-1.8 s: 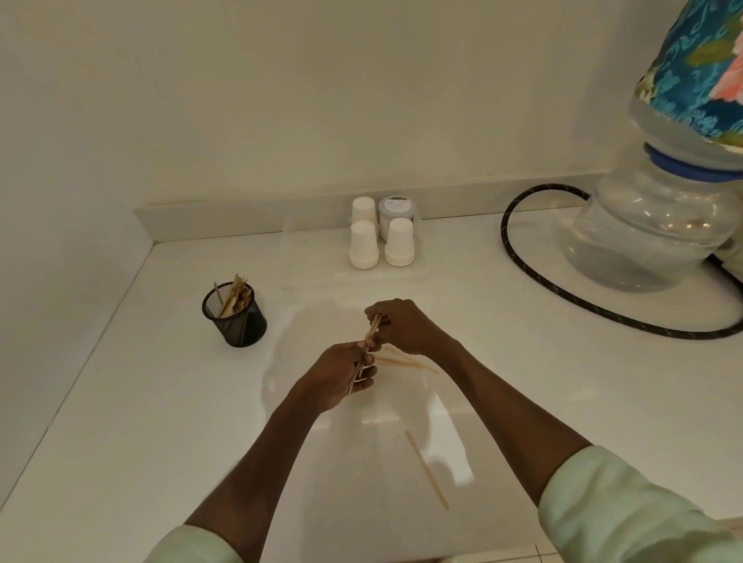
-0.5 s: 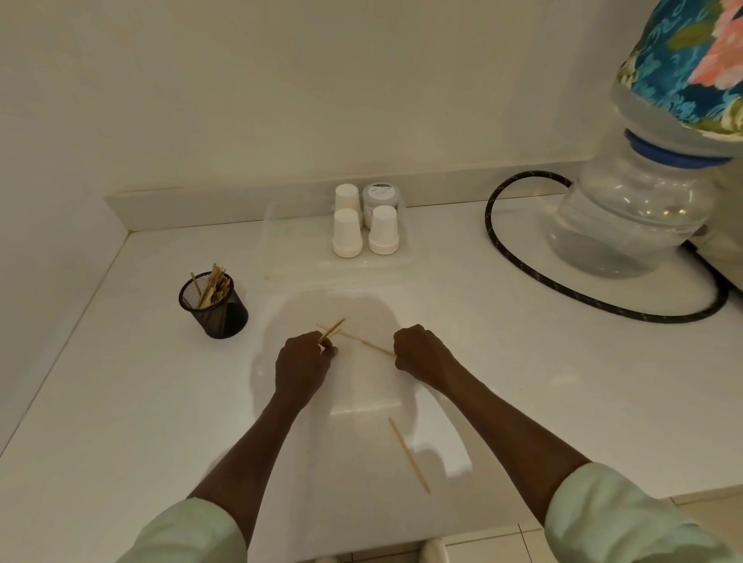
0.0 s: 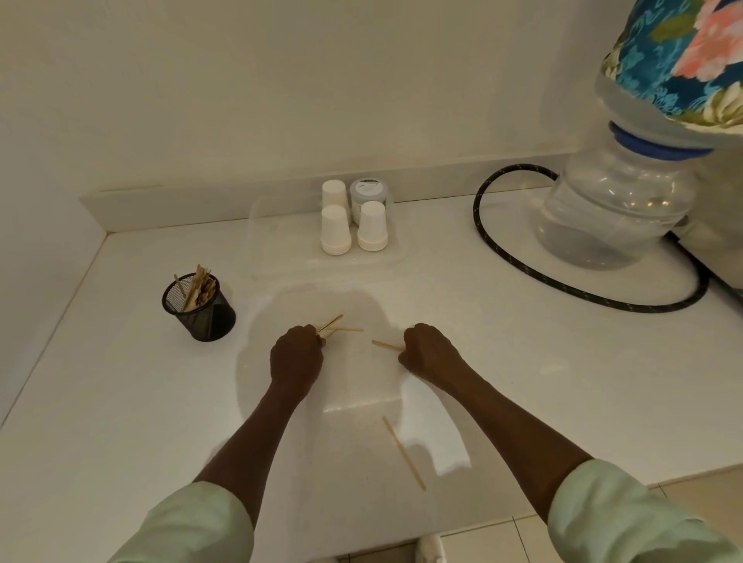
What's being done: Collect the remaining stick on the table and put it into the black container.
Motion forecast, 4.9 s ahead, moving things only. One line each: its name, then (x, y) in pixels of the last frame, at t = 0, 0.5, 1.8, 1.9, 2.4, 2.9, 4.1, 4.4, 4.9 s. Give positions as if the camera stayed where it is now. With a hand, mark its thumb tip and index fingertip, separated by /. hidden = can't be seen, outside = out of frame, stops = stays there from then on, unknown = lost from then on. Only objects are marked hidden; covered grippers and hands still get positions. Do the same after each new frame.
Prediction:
bundle of wooden sticks: (323, 329) (296, 321) (293, 336) (297, 336) (317, 352) (320, 355) (327, 335) (334, 322) (348, 284)
thin wooden stick: (397, 347) (336, 312) hidden hidden hidden hidden hidden hidden hidden
thin wooden stick: (342, 330) (342, 330) hidden hidden (396, 384) hidden hidden hidden hidden
left hand: (318, 337)/(310, 345) (301, 332)/(315, 329) (289, 325)/(304, 345) (295, 327)/(308, 344) (311, 329)/(328, 344) (322, 345)/(337, 344) (337, 330)/(343, 320) (314, 296)/(330, 298) (378, 271)/(371, 281)
right hand: (412, 353)/(419, 352) (350, 329)/(342, 320) (368, 346)/(367, 338) (384, 351)/(375, 349) (393, 424)/(394, 390) (401, 365)/(401, 363) (344, 319)/(338, 323) (371, 313)/(347, 331) (375, 272)/(339, 278)

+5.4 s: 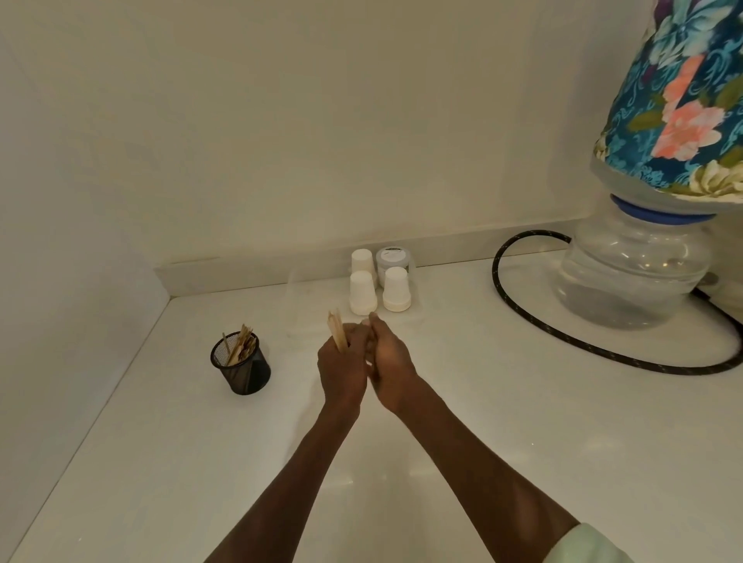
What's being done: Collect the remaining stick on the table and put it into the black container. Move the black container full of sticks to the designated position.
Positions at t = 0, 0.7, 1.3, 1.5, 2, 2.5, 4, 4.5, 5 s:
bundle of wooden sticks: (340, 337) (344, 353) (321, 364) (304, 367) (225, 336) (229, 343) hidden hidden hidden
black mesh container: (241, 364) (241, 364) (241, 364) (241, 364) (241, 364) (241, 364) (294, 350) (339, 356) (359, 364)
left hand: (363, 323)/(372, 344) (359, 359)/(355, 375) (303, 353)/(325, 349) (291, 360)/(313, 360) (293, 380)/(299, 394) (286, 381)/(293, 390) (251, 380)/(236, 366) (273, 359)/(256, 346) (300, 351)/(283, 330)
right hand: (368, 317)/(341, 330) (342, 340)/(333, 336) (327, 345)/(321, 351) (314, 342)/(305, 347) (240, 310)/(232, 315) (233, 313)/(226, 312) (275, 366)/(301, 324) (324, 370)/(347, 331) (345, 377)/(366, 334)

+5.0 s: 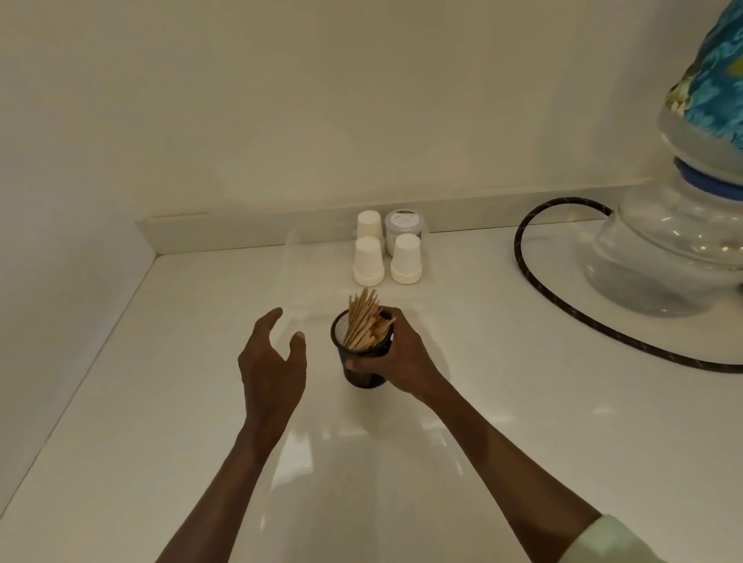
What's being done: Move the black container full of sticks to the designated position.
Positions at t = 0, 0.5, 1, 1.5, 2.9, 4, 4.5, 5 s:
black mesh container: (363, 348) (377, 350) (397, 355) (400, 349) (419, 351) (404, 357) (395, 356) (390, 354)
left hand: (297, 335)/(278, 309) (305, 327)/(284, 297) (295, 327)/(276, 299) (282, 322)/(269, 294) (325, 360)/(303, 329) (319, 361)/(308, 341) (315, 348)/(300, 322) (316, 348)/(303, 324)
right hand: (348, 365)/(373, 315) (361, 365)/(385, 312) (377, 371)/(398, 319) (381, 373)/(395, 318) (397, 377)/(420, 320) (388, 376)/(408, 319) (378, 377)/(399, 319) (373, 377)/(394, 321)

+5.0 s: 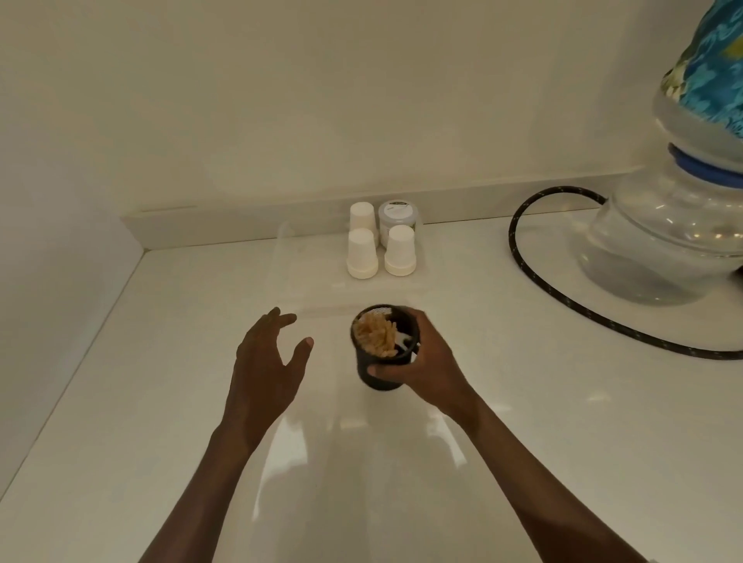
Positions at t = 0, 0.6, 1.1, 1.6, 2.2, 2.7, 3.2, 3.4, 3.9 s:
black mesh container: (384, 347) (366, 354) (363, 356) (342, 336) (322, 300) (300, 234) (303, 232) stops
left hand: (309, 343)/(294, 319) (297, 350)/(283, 327) (295, 353)/(281, 330) (275, 349)/(259, 326) (266, 324)/(227, 287) (277, 324)/(254, 293) (275, 323)/(251, 290) (273, 321)/(249, 288) (269, 299)/(244, 265)
right hand: (367, 371)/(387, 313) (337, 374)/(383, 331) (351, 378)/(377, 324) (326, 354)/(359, 300) (303, 318)/(336, 268) (278, 240)/(320, 202) (286, 236)/(322, 206) (290, 239)/(325, 209) (299, 247)/(332, 210)

